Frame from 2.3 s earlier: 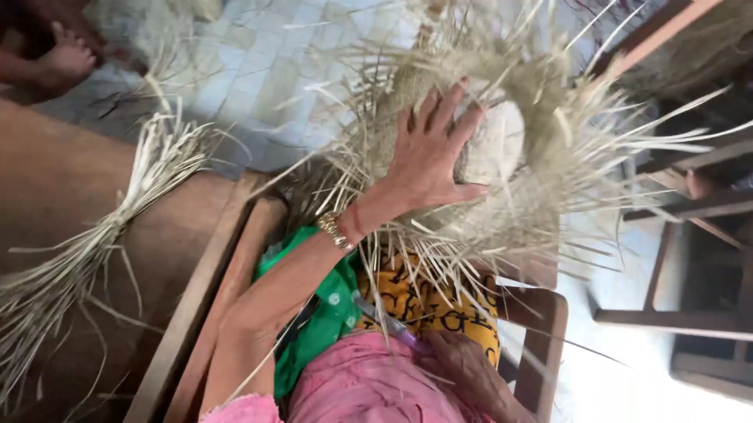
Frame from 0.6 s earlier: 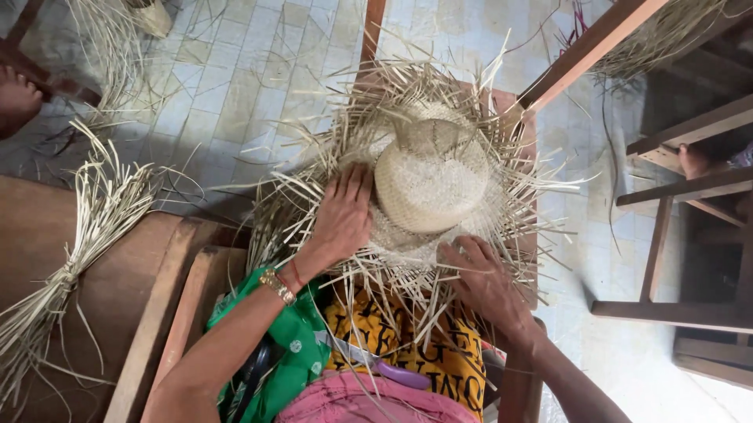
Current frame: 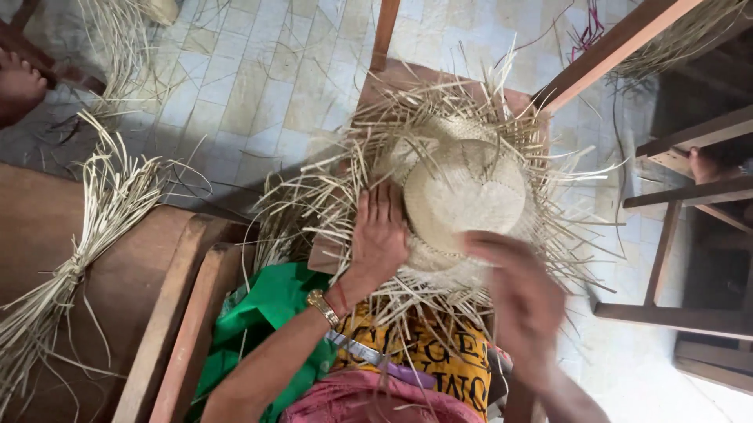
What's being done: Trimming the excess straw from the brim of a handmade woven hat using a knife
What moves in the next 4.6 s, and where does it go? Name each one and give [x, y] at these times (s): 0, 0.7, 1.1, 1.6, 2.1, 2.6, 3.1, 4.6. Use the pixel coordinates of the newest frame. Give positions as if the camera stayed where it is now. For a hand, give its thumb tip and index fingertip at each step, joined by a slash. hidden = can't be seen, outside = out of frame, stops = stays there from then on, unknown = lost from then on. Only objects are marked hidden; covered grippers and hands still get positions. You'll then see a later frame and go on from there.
woven straw hat: [456, 197] [465, 207] [469, 203] [476, 209] [479, 209] [482, 226] [478, 229] [472, 227]
left hand: [409, 225]/[396, 185] [416, 177]/[417, 160] [422, 169]/[414, 137] [426, 200]/[438, 168] [436, 174]/[434, 140] [448, 191]/[454, 169] [423, 194]/[422, 183] [386, 213]/[385, 201]
right hand: [490, 268]/[472, 252] [388, 245]/[396, 209] [404, 262]/[399, 235] [413, 260]/[401, 232] [411, 274]/[402, 240] [399, 266]/[394, 257] [398, 276]/[392, 268] [401, 280]/[385, 267]

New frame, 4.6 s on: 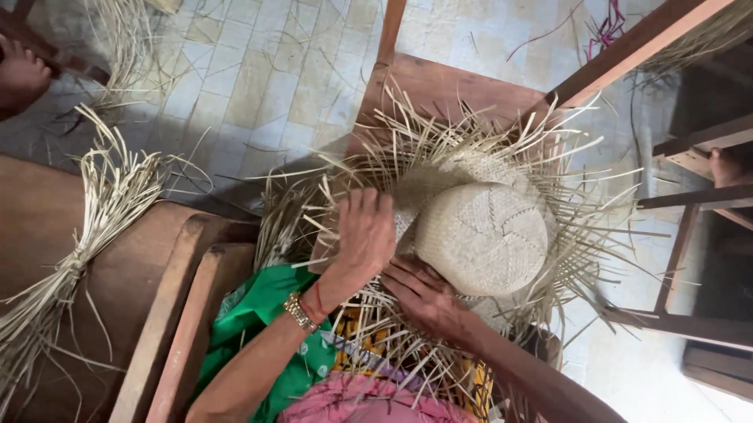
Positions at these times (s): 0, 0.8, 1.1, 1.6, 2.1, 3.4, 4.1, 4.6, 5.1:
woven straw hat: [474, 241] [476, 238] [476, 238] [472, 235] [460, 244] [468, 227] [467, 231] [471, 233] [474, 235]
left hand: [385, 221]/[384, 210] [403, 183]/[388, 167] [401, 174]/[398, 168] [377, 196]/[371, 197] [377, 219]/[361, 207] [383, 192]/[380, 166] [428, 106]/[425, 106] [404, 208]/[428, 179] [448, 179]/[463, 167]
right hand: [397, 295]/[381, 280] [377, 245]/[373, 218] [376, 244]/[373, 220] [383, 275]/[366, 257] [372, 273]/[364, 255] [384, 241]/[378, 220] [399, 255]/[381, 218] [384, 254]/[372, 222] [378, 250]/[369, 221]

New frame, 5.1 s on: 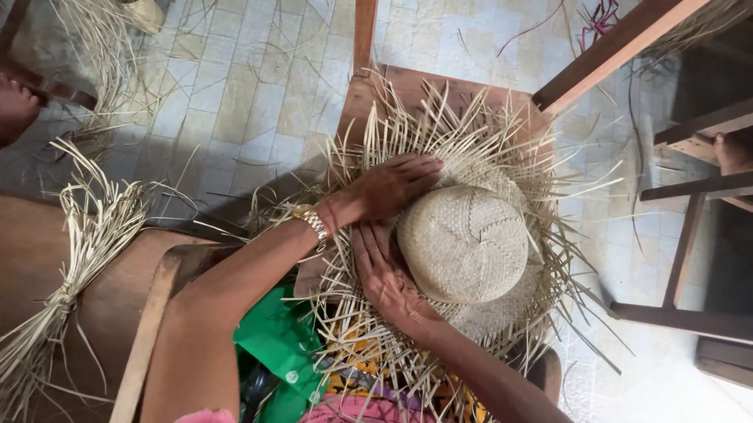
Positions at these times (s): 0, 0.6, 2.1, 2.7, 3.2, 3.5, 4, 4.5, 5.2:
woven straw hat: [461, 247] [458, 266] [448, 273] [469, 226] [473, 228] [475, 226] [475, 222] [477, 222] [470, 235]
left hand: [431, 191]/[445, 178] [390, 244]/[401, 202] [417, 264]/[414, 234] [422, 255]/[409, 217] [415, 253]/[409, 220] [419, 256]/[413, 218] [412, 253]/[413, 218] [412, 251]/[402, 237] [402, 284]/[398, 275]
right hand: [365, 266]/[354, 236] [396, 328]/[367, 306] [447, 274]/[470, 216] [402, 274]/[398, 245] [396, 289]/[392, 250] [395, 291]/[394, 252] [396, 285]/[395, 246] [399, 286]/[400, 246] [404, 304]/[401, 264]

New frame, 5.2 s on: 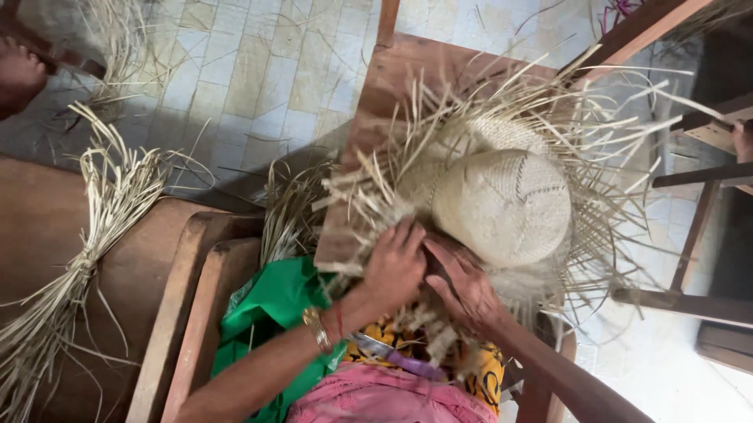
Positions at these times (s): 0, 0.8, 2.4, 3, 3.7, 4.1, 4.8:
woven straw hat: [494, 209] [503, 214] [488, 216] [495, 217] [488, 219] stops
left hand: [422, 257]/[419, 248] [421, 210]/[441, 179] [441, 215]/[448, 178] [426, 202]/[431, 173] [428, 185]/[428, 162] [433, 144]/[425, 107] [425, 172]/[431, 164]
right hand: [426, 276]/[424, 236] [414, 263]/[420, 230] [417, 282]/[412, 251] [407, 276]/[408, 267] [397, 270]/[396, 264] [402, 274]/[396, 263] [400, 265]/[406, 257]

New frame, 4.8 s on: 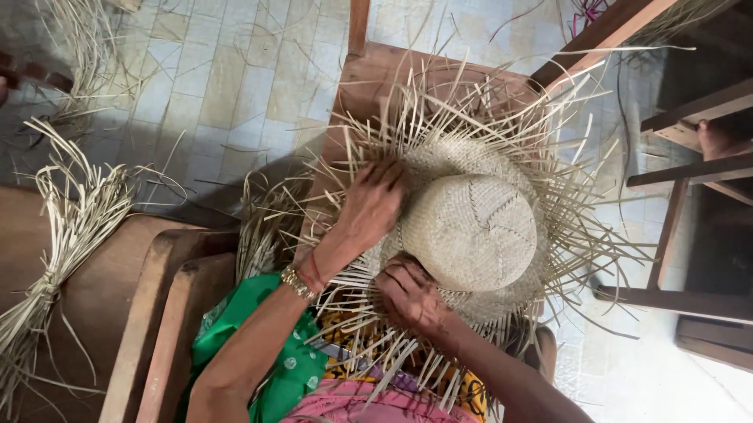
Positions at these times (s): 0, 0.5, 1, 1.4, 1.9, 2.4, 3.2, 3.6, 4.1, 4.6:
woven straw hat: [464, 233] [463, 232] [461, 223] [460, 217] [462, 208] [464, 202] [467, 197] [467, 201] [472, 200] [469, 212]
left hand: [399, 187]/[406, 179] [404, 167]/[409, 150] [385, 211]/[371, 175] [392, 195]/[414, 165] [444, 153]/[447, 123] [439, 149]/[452, 120] [441, 147]/[455, 120] [442, 144]/[456, 118] [442, 148]/[457, 120] [447, 154]/[460, 127]
right hand: [378, 282]/[384, 274] [380, 285]/[374, 276] [410, 296]/[404, 293] [398, 288]/[375, 262] [383, 285]/[375, 254] [475, 147]/[461, 130] [478, 124]/[476, 99] [482, 129]/[484, 115] [462, 141]/[461, 107] [503, 136]/[517, 99]

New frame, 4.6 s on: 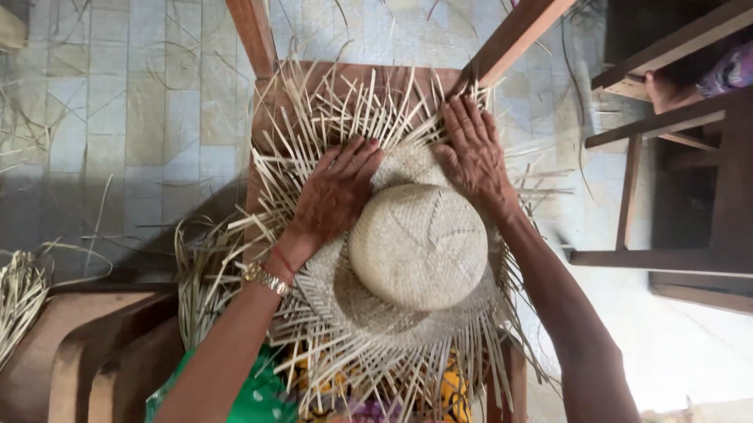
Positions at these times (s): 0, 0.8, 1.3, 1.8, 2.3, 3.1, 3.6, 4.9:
woven straw hat: [409, 244] [405, 245] [411, 226] [408, 228] [404, 228] [399, 248] [393, 252] [393, 252]
green fabric bag: [235, 390] [235, 390] [235, 390] [235, 390] [235, 390] [235, 390] [256, 376] [305, 351]
left hand: [375, 183]/[383, 153] [383, 315]/[344, 235] [381, 293]/[339, 235] [370, 356]/[339, 249] [371, 341]/[329, 270] [299, 380]/[258, 306] outside outside
right hand: [434, 151]/[442, 107] [464, 286]/[471, 227] [442, 319]/[466, 244] [448, 321]/[469, 256] [358, 372]/[335, 342] [292, 342]/[284, 304] outside [347, 411]/[349, 397]

